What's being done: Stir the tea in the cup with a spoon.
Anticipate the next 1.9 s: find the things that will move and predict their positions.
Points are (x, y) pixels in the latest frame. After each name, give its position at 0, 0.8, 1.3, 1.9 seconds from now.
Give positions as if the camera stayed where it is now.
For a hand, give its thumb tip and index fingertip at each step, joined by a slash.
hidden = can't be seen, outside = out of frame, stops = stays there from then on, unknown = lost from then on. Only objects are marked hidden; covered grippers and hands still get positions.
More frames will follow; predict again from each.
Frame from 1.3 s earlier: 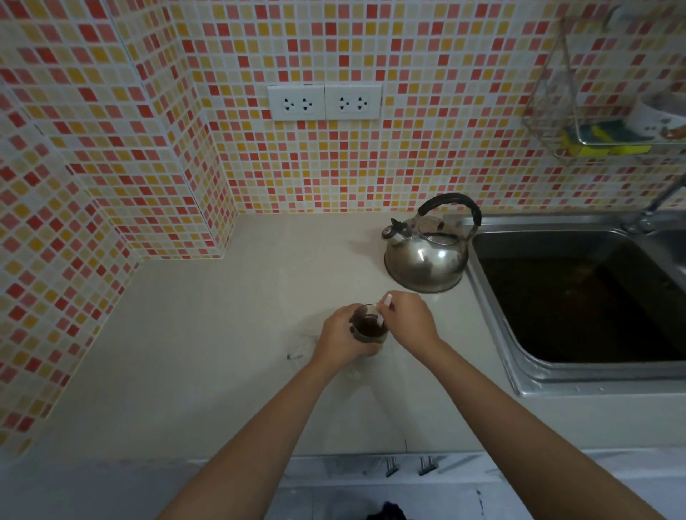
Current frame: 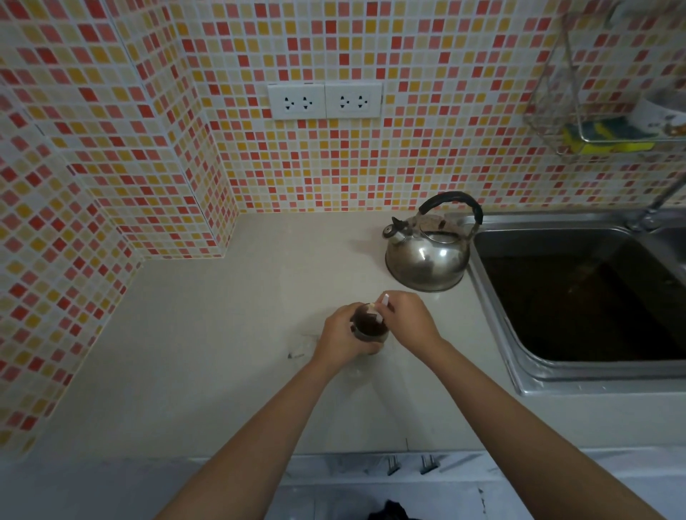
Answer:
small white spoon: (381, 308) (390, 311) stops
left hand: (384, 346)/(372, 311) (384, 347)/(373, 311) (383, 346)/(375, 313) (372, 356)/(349, 307)

